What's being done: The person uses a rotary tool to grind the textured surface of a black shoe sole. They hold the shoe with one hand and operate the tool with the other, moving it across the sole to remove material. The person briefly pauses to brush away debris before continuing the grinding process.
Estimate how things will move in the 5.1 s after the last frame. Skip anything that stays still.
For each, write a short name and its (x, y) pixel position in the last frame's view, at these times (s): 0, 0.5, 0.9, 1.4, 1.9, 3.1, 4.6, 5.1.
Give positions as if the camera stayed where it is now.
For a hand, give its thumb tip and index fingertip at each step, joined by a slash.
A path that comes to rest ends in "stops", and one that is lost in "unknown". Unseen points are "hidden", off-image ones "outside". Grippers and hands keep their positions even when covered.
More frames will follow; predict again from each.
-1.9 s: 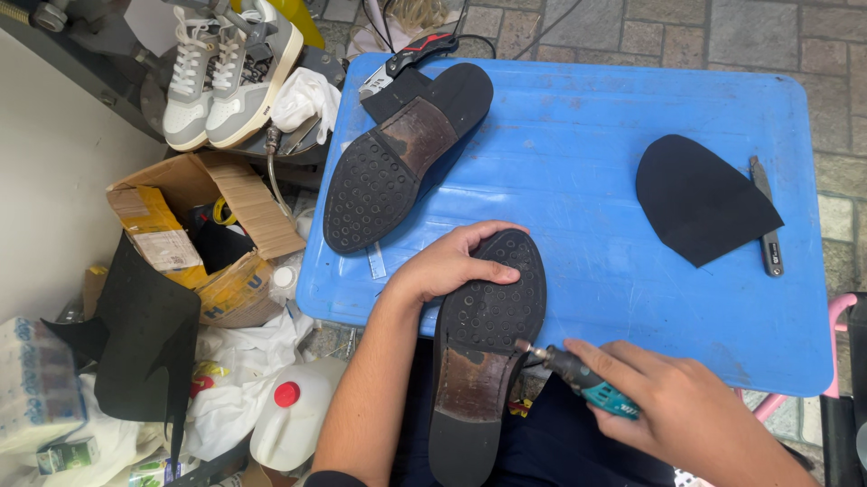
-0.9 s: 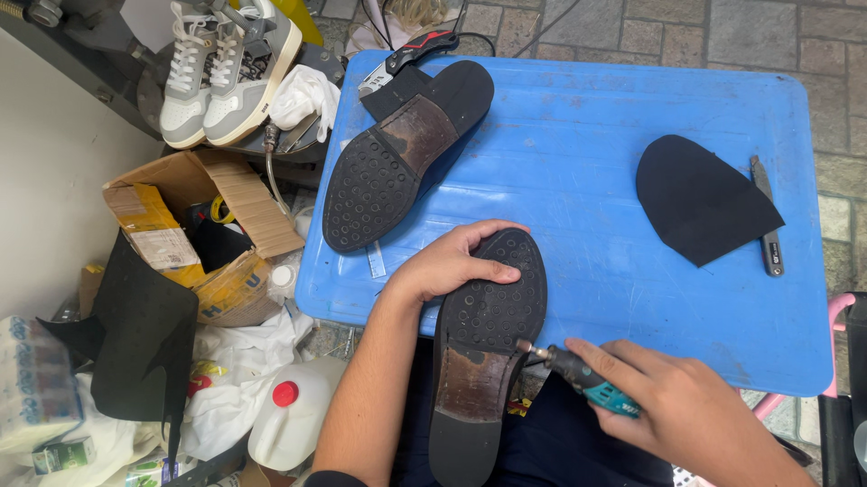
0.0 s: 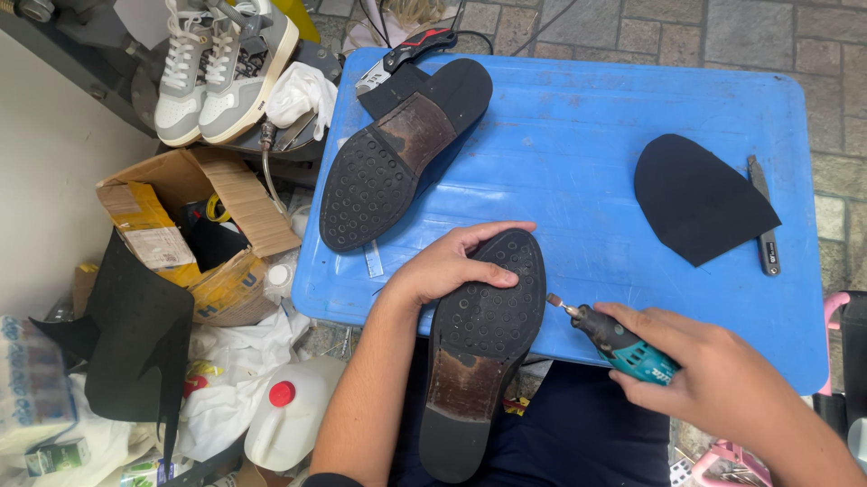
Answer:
teal rotary tool: (643, 358) (635, 320) (633, 334) (635, 334) (627, 315) (622, 339) (606, 389) (613, 378)
left hand: (516, 284)/(531, 229) (512, 281)/(535, 227) (513, 279)/(533, 226) (512, 273)/(533, 228) (513, 276)/(535, 229) (516, 269)/(533, 231) stops
right hand: (613, 382)/(597, 305) (610, 347)/(580, 272) (610, 360)/(577, 288) (615, 353)/(579, 287) (610, 342)/(581, 273) (605, 363)/(569, 295) (591, 404)/(557, 329) (601, 402)/(573, 319)

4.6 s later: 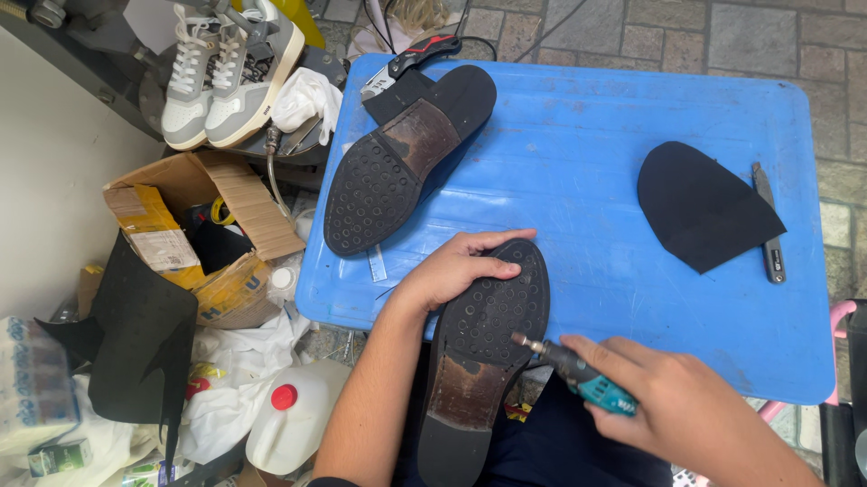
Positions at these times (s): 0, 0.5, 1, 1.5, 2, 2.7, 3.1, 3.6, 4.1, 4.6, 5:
teal rotary tool: (608, 392) (615, 381) (597, 409) (598, 409) (601, 408) (631, 339) (629, 297) (632, 312) (630, 301) (624, 306) (623, 312)
right hand: (593, 407)/(559, 331) (603, 405)/(575, 322) (586, 430)/(552, 350) (591, 430)/(549, 351) (593, 430)/(552, 351) (604, 359)/(584, 288) (605, 327)/(574, 255) (610, 338)/(570, 276) (605, 330)/(574, 258) (607, 334)/(569, 262) (607, 339)/(563, 270)

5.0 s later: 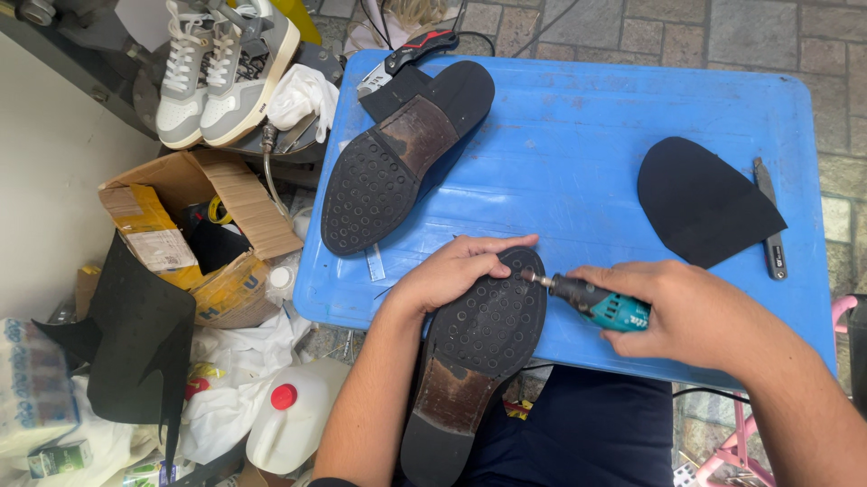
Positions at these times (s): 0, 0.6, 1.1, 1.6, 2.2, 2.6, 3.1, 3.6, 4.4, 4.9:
teal rotary tool: (623, 313) (622, 313) (623, 324) (622, 331) (616, 340) (613, 369) (615, 355) (604, 395) (612, 396) (710, 343)
left hand: (503, 272)/(537, 240) (502, 272)/(537, 241) (501, 270)/(535, 242) (503, 269)/(535, 241) (503, 268)/(535, 240) (503, 266)/(532, 238) (503, 265)/(533, 236) (503, 265)/(536, 236) (506, 263)/(532, 231) (495, 296)/(516, 267)
right hand: (606, 340)/(562, 271) (606, 338)/(565, 269) (611, 345)/(565, 286) (612, 353)/(566, 286) (605, 365)/(574, 297) (602, 389)/(562, 319) (606, 379)/(573, 302) (591, 415)/(557, 338) (596, 419)/(568, 341) (712, 329)/(680, 273)

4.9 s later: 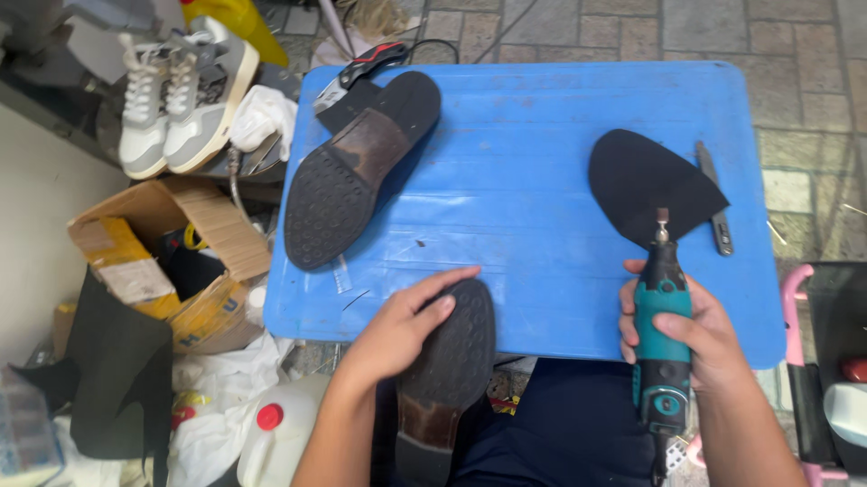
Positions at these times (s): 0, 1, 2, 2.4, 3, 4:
black dress shoe with studded sole: (440, 386) (399, 337) stops
teal rotary tool: (662, 331) (610, 276) (494, 305) (494, 302) (547, 289) (566, 325)
small clear plastic cup: hidden hidden (690, 255) (678, 240) (759, 233) outside
left hand: (454, 300)/(473, 270) (619, 336)/(583, 252) (502, 302)/(499, 295) (509, 302)/(501, 294) (569, 336)/(548, 284) (588, 371)/(572, 319)
right hand: (661, 317)/(633, 265) (626, 261)/(632, 222) (647, 263)/(649, 254) (642, 254)/(649, 235) (719, 260)/(755, 232) outside

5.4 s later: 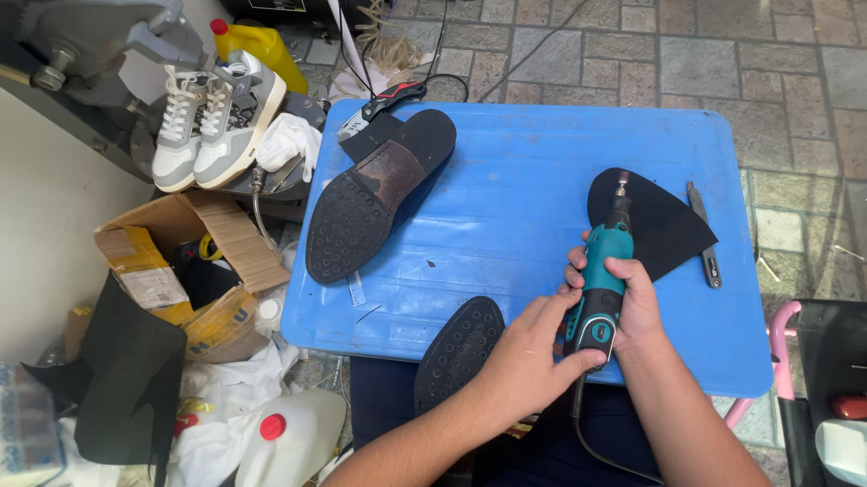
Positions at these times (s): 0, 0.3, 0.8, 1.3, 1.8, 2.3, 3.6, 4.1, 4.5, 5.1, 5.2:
black dress shoe with studded sole: (454, 365) (454, 365) (497, 349) (514, 301) (518, 302) (513, 301) (511, 296) (508, 292) (506, 290) stops
teal rotary tool: (603, 281) (623, 281) (698, 294) (722, 390) (672, 380) (657, 386) (646, 374) (640, 382) (637, 366) (623, 370) (632, 363)
left hand: (602, 362)/(576, 294) (594, 389)/(572, 316) (497, 400)/(525, 287) (549, 354)/(591, 232) (558, 345)/(588, 227) (557, 344)/(579, 220) (556, 331)/(571, 208) (554, 332)/(565, 207) (556, 327)/(568, 203) stops
right hand: (612, 261)/(587, 236) (634, 265)/(611, 230) (715, 270)/(689, 237) (679, 399)/(695, 343) (628, 377)/(649, 335) (618, 383)/(631, 339) (604, 372)/(630, 327) (603, 378)/(620, 331) (599, 367)/(621, 325) (585, 369)/(617, 320) (590, 364)/(624, 321)

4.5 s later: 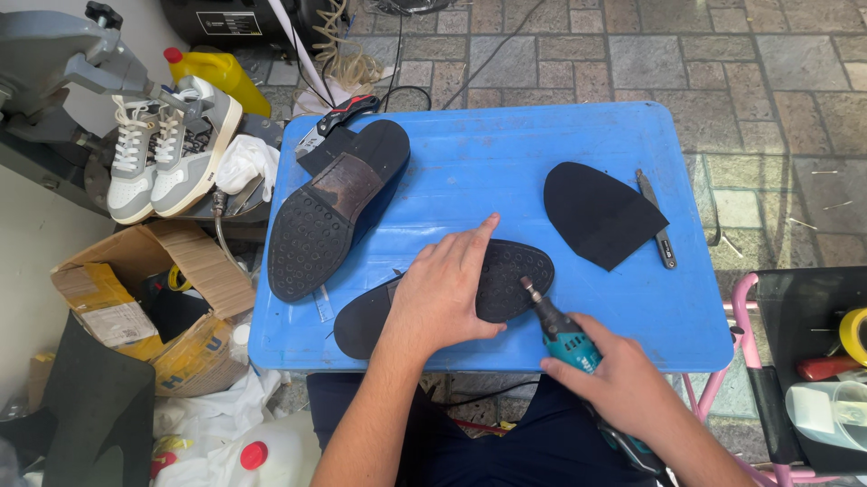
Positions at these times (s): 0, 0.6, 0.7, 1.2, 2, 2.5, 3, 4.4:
teal rotary tool: (580, 360) (566, 365) (574, 358) (577, 355) (583, 348) (586, 342) (579, 342) (622, 340)
left hand: (499, 331)/(492, 211) (498, 328)/(490, 209) (498, 329)/(489, 211) (499, 327)/(491, 212) (498, 329)/(491, 213) (499, 330)/(493, 217) (500, 330)/(494, 216) (495, 349)/(508, 234)
right hand: (543, 365)/(564, 322) (530, 368)/(558, 318) (535, 363)/(565, 319) (541, 356)/(566, 308) (544, 351)/(579, 305) (543, 348)/(575, 312) (542, 350)/(570, 311) (582, 356)/(594, 306)

